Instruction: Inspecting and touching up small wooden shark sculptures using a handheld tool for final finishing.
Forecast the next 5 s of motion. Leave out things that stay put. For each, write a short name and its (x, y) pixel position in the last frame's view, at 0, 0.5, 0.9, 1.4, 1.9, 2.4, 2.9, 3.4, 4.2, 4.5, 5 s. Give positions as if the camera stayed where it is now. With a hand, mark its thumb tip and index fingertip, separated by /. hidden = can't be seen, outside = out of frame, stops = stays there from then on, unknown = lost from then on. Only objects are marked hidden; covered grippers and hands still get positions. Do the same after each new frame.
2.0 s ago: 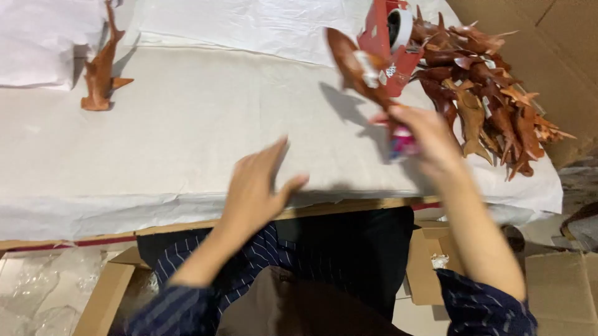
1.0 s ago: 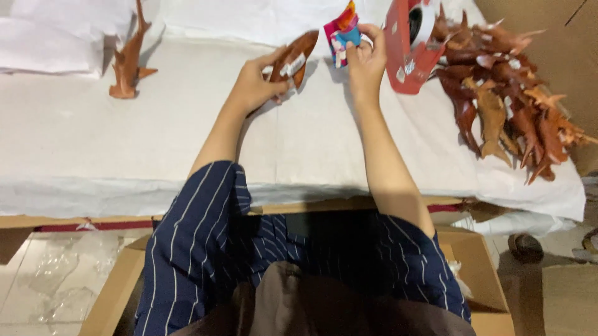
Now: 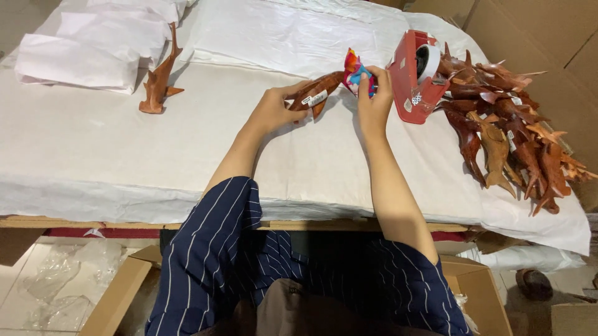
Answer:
brown wooden shark with barcode sticker: (308, 96) (302, 94) (313, 92) (314, 98) (311, 102) (310, 102) (309, 101) (297, 103) (304, 96) (307, 93) (305, 98)
small multicoloured cloth: (357, 75) (326, 81) (380, 77) (355, 78) (354, 88) (358, 94) (361, 86) (311, 95) (305, 113) (368, 76) (318, 84)
left hand: (312, 116)/(313, 82) (303, 111)/(307, 79) (303, 103)/(316, 74) (313, 113)/(318, 75) (312, 116)/(318, 80) (310, 116)/(320, 83) (304, 112)/(316, 71) (305, 109)/(304, 69) (296, 109)/(313, 74) (295, 92)/(303, 61) (286, 90)/(303, 76)
right hand: (365, 74)/(366, 68) (328, 86)/(323, 75) (393, 73)/(394, 65) (356, 84)/(352, 70) (349, 89)/(355, 72) (352, 84)/(351, 77) (364, 78)/(358, 82) (313, 103)/(309, 79) (315, 105)/(301, 100) (374, 76)/(375, 62) (324, 98)/(317, 76)

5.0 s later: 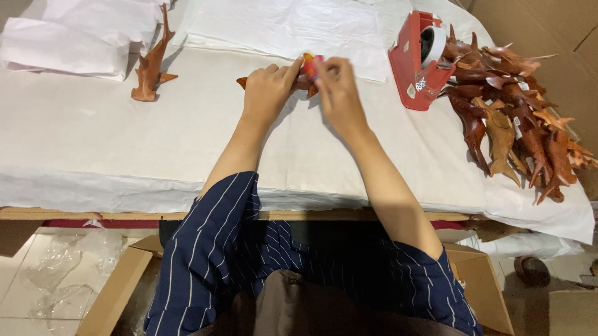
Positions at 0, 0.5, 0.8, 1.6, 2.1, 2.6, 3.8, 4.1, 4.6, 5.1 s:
brown wooden shark with barcode sticker: (300, 81) (304, 77) (298, 78) (313, 90) (312, 88) (313, 80) (321, 59) (314, 55) (322, 52) (322, 52)
small multicoloured cloth: (313, 65) (343, 63) (306, 76) (332, 65) (337, 71) (334, 73) (344, 69) (336, 66) (356, 58) (340, 70)
left hand: (281, 73)/(298, 57) (275, 73)/(298, 61) (281, 74)/(296, 65) (289, 77)/(334, 65) (279, 71)/(323, 55) (294, 52)/(319, 34) (320, 83)/(324, 55) (315, 76)/(313, 46) stops
right hand: (320, 80)/(311, 56) (348, 69)/(347, 56) (305, 87)/(300, 78) (336, 68)/(333, 60) (342, 73)/(335, 71) (331, 76)/(332, 67) (335, 65)/(346, 80) (325, 70)/(334, 76) (350, 55)/(353, 65) (333, 72)/(316, 54)

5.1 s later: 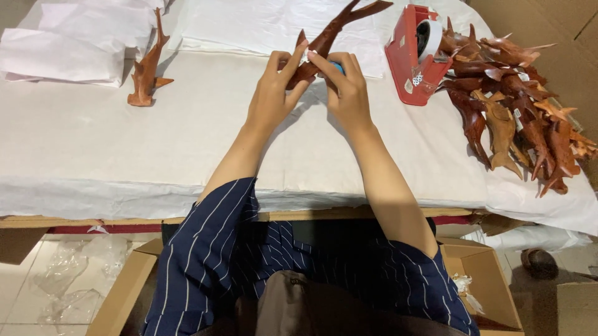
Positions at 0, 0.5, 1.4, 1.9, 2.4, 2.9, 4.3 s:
brown wooden shark with barcode sticker: (317, 50) (317, 58) (317, 60) (318, 77) (322, 75) (317, 72) (322, 79)
small multicoloured cloth: (335, 67) (333, 62) (317, 77) (332, 75) (392, 56) (355, 58) (355, 58)
left hand: (308, 79)/(305, 43) (305, 72)/(306, 47) (304, 74)/(309, 60) (308, 88)/(307, 67) (308, 85)/(309, 68) (303, 82)/(304, 65) (309, 93)/(309, 70)
right hand: (329, 70)/(311, 52) (332, 64)/(334, 41) (326, 70)/(316, 62) (333, 69)/(328, 58) (398, 54)/(395, 45) (358, 61)/(351, 48) (359, 53)/(354, 46)

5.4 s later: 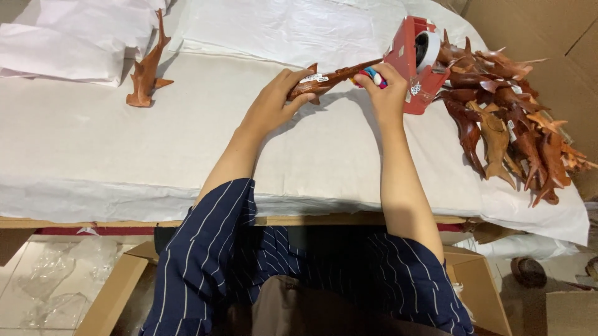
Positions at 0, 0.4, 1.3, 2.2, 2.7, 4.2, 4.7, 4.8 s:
brown wooden shark with barcode sticker: (325, 81) (316, 83) (317, 79) (318, 77) (321, 74) (310, 79) stops
small multicoloured cloth: (371, 78) (361, 86) (361, 73) (376, 74) (385, 58) (380, 62) (354, 70) (371, 70)
left hand: (314, 96)/(313, 72) (308, 92)/(303, 70) (306, 92)/(301, 70) (309, 93)/(304, 69) (311, 91)/(305, 66) (297, 96)/(306, 72) (310, 93)/(311, 71) (301, 88)/(306, 68)
right hand: (353, 75)/(364, 73) (350, 83)/(354, 78) (361, 77)/(370, 52) (366, 66)/(373, 57) (384, 59)/(397, 50) (377, 62)/(385, 49) (353, 73)/(353, 65) (374, 74)/(370, 65)

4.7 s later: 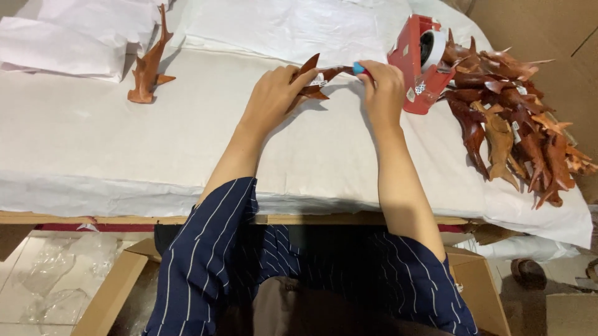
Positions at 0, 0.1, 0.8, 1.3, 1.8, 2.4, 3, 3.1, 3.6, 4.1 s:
brown wooden shark with barcode sticker: (316, 80) (313, 78) (315, 78) (316, 79) (322, 81) (320, 69) (324, 73) (319, 66) (337, 86) (337, 79)
small multicoloured cloth: (361, 69) (377, 69) (376, 69) (349, 72) (343, 77) (389, 66) (377, 63) (361, 71) (358, 77) (366, 74)
left hand: (315, 92)/(317, 69) (306, 87)/(312, 66) (307, 85)/(312, 66) (311, 86)/(321, 73) (316, 80)/(338, 81) (308, 71)/(327, 76) (307, 74)/(330, 79) (309, 70)/(328, 72) (324, 89)/(347, 94) (333, 106)/(313, 43)
right hand: (360, 71)/(359, 64) (381, 73)/(377, 64) (377, 72)/(375, 64) (351, 75)/(344, 64) (351, 73)/(339, 63) (395, 61)/(393, 53) (384, 60)/(384, 54) (361, 69)/(359, 57) (367, 67)/(360, 71) (377, 65)/(370, 70)

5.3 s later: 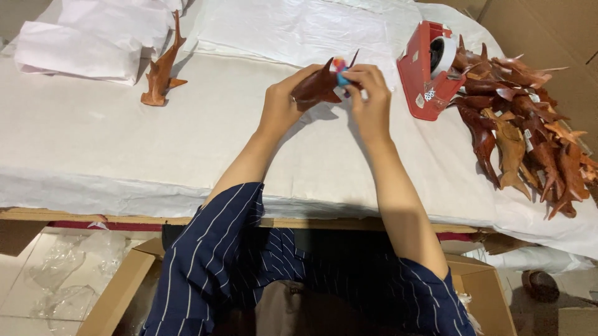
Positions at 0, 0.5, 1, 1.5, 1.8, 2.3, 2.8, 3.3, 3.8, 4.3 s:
brown wooden shark with barcode sticker: (320, 86) (319, 89) (303, 78) (298, 81) (298, 82) (302, 80) (307, 75) (297, 62) (327, 88) (329, 85)
small multicoloured cloth: (341, 76) (336, 87) (346, 76) (317, 85) (329, 91) (331, 88) (336, 97) (358, 83) (343, 69) (345, 73)
left hand: (327, 96)/(326, 68) (313, 103)/(322, 73) (292, 95)/(302, 61) (291, 95)/(298, 65) (287, 93)/(299, 64) (292, 94)/(305, 63) (300, 69)/(317, 61) (291, 80)/(292, 45) (322, 97)/(335, 72) (330, 95)/(326, 73)
right hand: (346, 83)/(342, 75) (334, 93)/(333, 81) (354, 81)/(358, 66) (319, 101)/(313, 86) (322, 95)/(323, 81) (330, 90)/(329, 72) (325, 98)/(328, 77) (357, 77)/(363, 61) (359, 86)/(344, 60) (352, 78)/(348, 58)

